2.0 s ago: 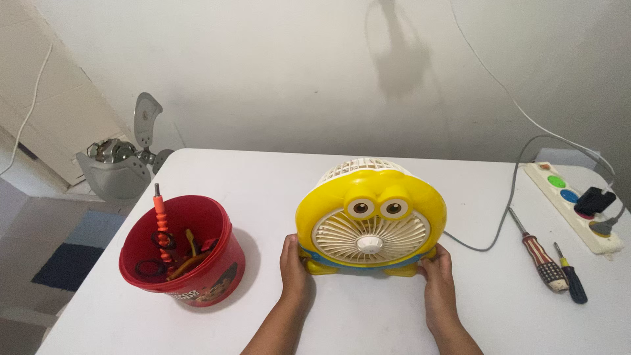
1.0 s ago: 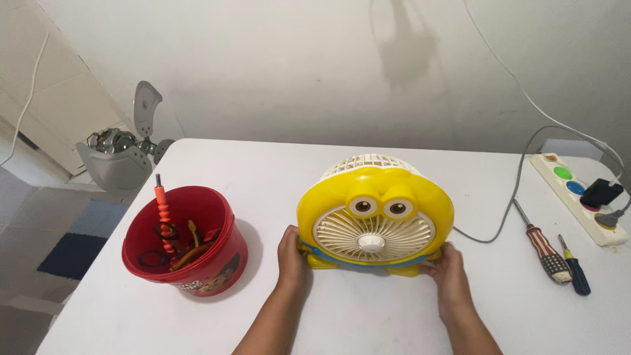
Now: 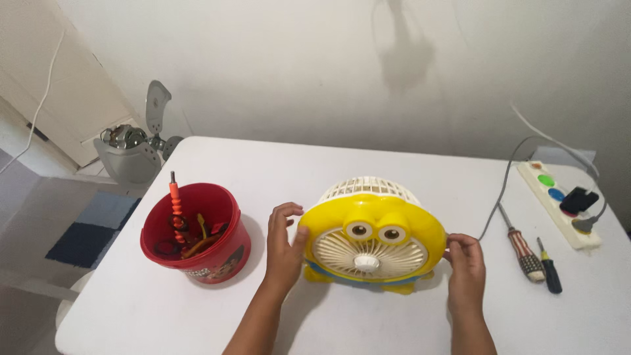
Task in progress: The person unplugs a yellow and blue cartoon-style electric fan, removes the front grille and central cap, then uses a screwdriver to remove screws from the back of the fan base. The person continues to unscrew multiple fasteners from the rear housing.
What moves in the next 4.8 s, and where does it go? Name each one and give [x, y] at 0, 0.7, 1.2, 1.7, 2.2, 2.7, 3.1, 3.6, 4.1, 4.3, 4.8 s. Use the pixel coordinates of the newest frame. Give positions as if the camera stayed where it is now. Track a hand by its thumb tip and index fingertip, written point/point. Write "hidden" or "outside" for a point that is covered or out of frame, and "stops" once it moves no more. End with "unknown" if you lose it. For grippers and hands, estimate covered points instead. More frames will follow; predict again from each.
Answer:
left hand: [306, 225]/[300, 214] [376, 204]/[359, 176] [377, 196]/[362, 177] [374, 195]/[358, 177] [376, 197]/[359, 178] [369, 195]/[353, 181] [360, 243]/[341, 219] outside/[518, 347] [528, 347]/[526, 347] [559, 329]/[561, 304] [610, 255]/[602, 215]
right hand: [455, 240]/[448, 235] [365, 170]/[363, 175] [372, 174]/[369, 182] [372, 176]/[372, 182] [373, 180]/[368, 184] [375, 175]/[368, 182] [427, 200]/[416, 203] [593, 257]/[580, 252] outside outside [621, 221]/[625, 215]

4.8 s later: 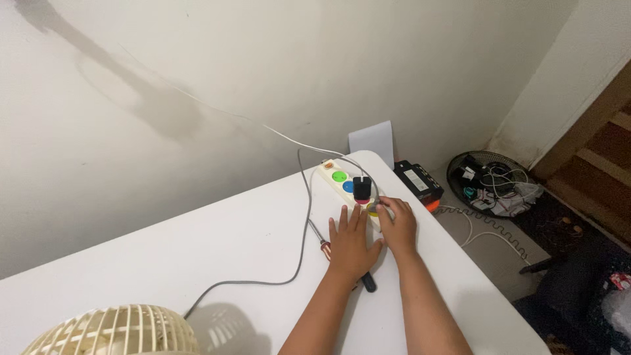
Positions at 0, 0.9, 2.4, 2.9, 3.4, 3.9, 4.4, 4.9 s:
gray power plug with cord: [376, 208] [376, 207] [352, 207] [298, 259] [252, 293] [250, 310] stops
flag-pattern screwdriver: [325, 248] [325, 248] [325, 248] [325, 248] [325, 248] [303, 260] [317, 258] [315, 291]
left hand: [381, 244]/[364, 209] [379, 249]/[365, 211] [355, 266]/[336, 232] outside outside outside outside outside
right hand: [379, 207]/[380, 199] [378, 204]/[379, 199] [353, 207]/[349, 205] [310, 250]/[303, 243] [252, 289]/[256, 282] [294, 273]/[296, 262] [306, 269]/[313, 257] [205, 350]/[211, 304]

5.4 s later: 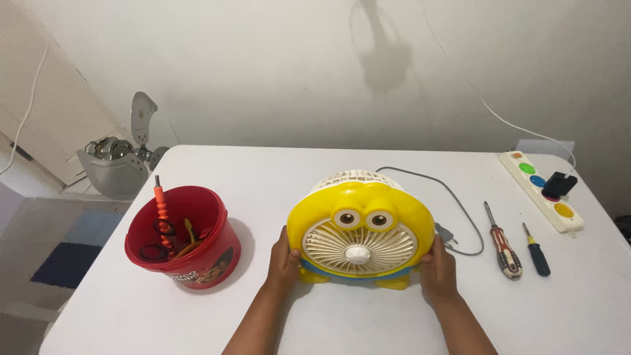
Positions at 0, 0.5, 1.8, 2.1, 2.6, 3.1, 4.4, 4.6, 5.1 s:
yellow and blue cartoon fan: [361, 229] [363, 229] [355, 226] [353, 223] [356, 228] [356, 236] [369, 262] [368, 262] [364, 262]
small black and yellow screwdriver: [536, 254] [536, 254] [536, 254] [536, 254] [536, 254] [542, 245] [521, 258] stops
round white grille cap: [358, 254] [363, 240] [349, 207] [345, 203] [352, 210] [361, 215] [368, 241] [368, 239] [363, 240]
left hand: [296, 250]/[304, 227] [299, 243]/[301, 239] [297, 229]/[309, 232] [295, 230]/[307, 233] [300, 235]/[303, 244] [310, 245]/[309, 243] [314, 271]/[309, 266] [316, 274]/[313, 262] [319, 279]/[302, 238]
right hand: [428, 257]/[419, 238] [435, 243]/[435, 229] [412, 261]/[418, 248] [429, 279]/[430, 274] [438, 262]/[438, 250] [553, 251]/[562, 244] [423, 250]/[424, 237] [393, 256]/[394, 234] [353, 254]/[363, 234]

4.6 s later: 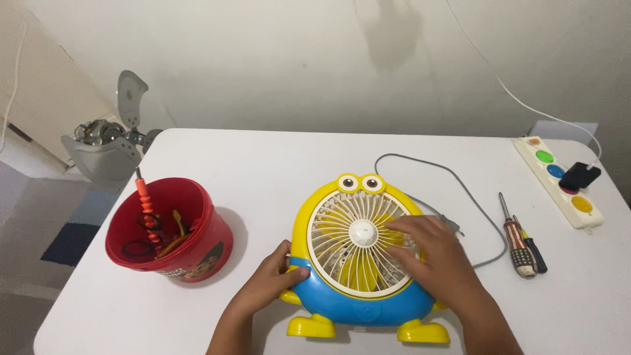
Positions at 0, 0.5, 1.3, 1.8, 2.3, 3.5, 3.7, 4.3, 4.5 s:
yellow and blue cartoon fan: [363, 256] [358, 257] [352, 262] [353, 262] [353, 263] [353, 270] [354, 270] [354, 268] [352, 264]
round white grille cap: [363, 233] [357, 234] [356, 237] stops
left hand: [307, 269]/[305, 255] [309, 278]/[290, 233] [343, 246]/[354, 224] [345, 248]/[352, 225] [348, 250]/[351, 223] [349, 260]/[344, 240] [349, 259]/[344, 241] [347, 261]/[345, 238] [348, 249]/[359, 226]
right hand: [390, 251]/[391, 227] [347, 249]/[357, 227] [348, 254]/[367, 228] [349, 256]/[368, 233] [351, 255]/[366, 233] [367, 255]/[375, 241] [367, 258]/[376, 241] [365, 253]/[375, 236] [361, 255]/[370, 231]

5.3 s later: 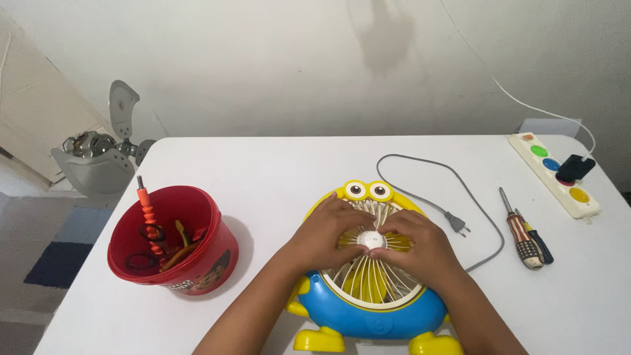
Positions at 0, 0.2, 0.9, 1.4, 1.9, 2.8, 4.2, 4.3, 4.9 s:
left hand: [365, 254]/[373, 224] [367, 256]/[371, 224] [366, 258]/[370, 224] [361, 257]/[370, 232] [370, 262]/[360, 231] [362, 255]/[368, 231] [365, 261]/[362, 225] [359, 256]/[365, 221] [366, 261]/[375, 232]
right hand: [371, 258]/[381, 231] [371, 258]/[378, 231] [373, 261]/[374, 228] [368, 261]/[376, 233] [374, 256]/[366, 229] [368, 261]/[376, 231] [376, 255]/[367, 230] [379, 254]/[365, 233] [383, 240]/[384, 220]

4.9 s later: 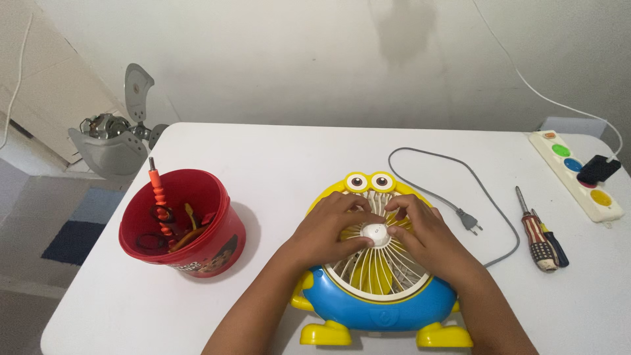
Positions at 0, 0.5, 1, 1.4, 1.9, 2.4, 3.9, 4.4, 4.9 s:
left hand: [370, 250]/[381, 222] [363, 244]/[377, 220] [365, 248]/[364, 221] [356, 238]/[384, 220] [360, 240]/[369, 221] [361, 240]/[384, 219] [360, 244]/[370, 220] [362, 244]/[383, 221] [361, 244]/[367, 218]
right hand: [389, 231]/[391, 211] [372, 253]/[387, 219] [380, 244]/[376, 222] [371, 252]/[389, 215] [377, 247]/[386, 220] [371, 251]/[387, 218] [378, 248]/[386, 218] [372, 252]/[387, 212] [385, 247]/[389, 215]

